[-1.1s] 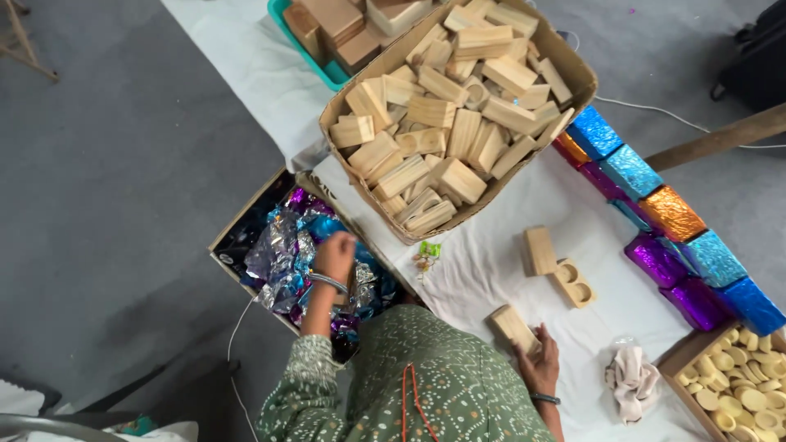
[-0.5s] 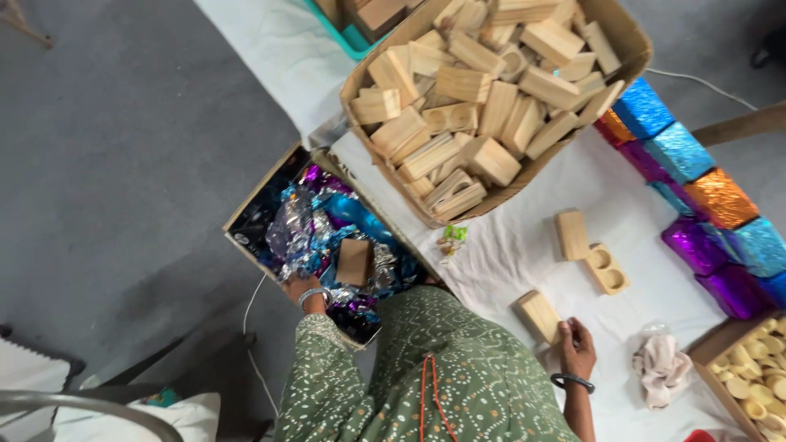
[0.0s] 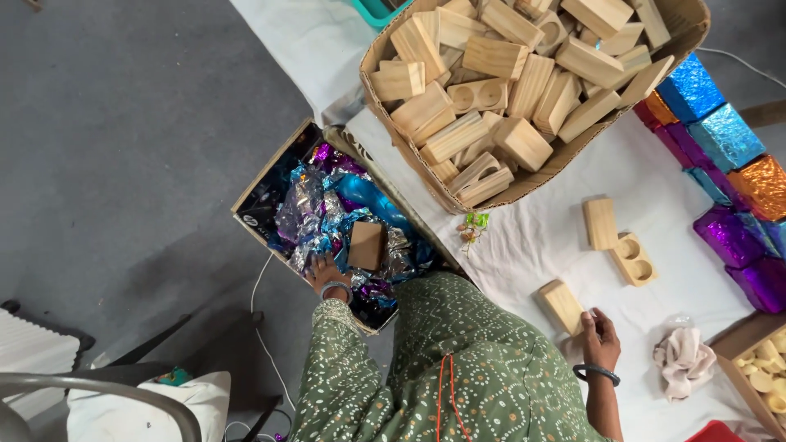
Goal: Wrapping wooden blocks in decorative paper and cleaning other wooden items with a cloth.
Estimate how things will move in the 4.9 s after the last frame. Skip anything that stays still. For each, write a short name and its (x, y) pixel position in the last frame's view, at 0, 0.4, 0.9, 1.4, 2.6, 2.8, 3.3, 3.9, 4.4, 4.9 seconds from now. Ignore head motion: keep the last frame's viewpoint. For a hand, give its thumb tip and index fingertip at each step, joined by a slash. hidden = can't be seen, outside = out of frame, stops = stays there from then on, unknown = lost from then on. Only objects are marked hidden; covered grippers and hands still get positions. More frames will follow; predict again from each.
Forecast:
purple and silver foil wrapping sheet: (298, 206) (298, 206) (298, 206) (303, 197) (314, 240) (310, 236) (352, 221) (297, 215) (308, 212) (346, 202)
left hand: (351, 271)/(326, 250) (346, 272)/(333, 269) (303, 223)/(266, 218) (309, 214)/(289, 218) (330, 245)/(324, 253) (306, 247)/(303, 252) (325, 219)/(331, 219) (314, 228)/(284, 229) (283, 199)/(278, 202) (391, 236)/(386, 211)

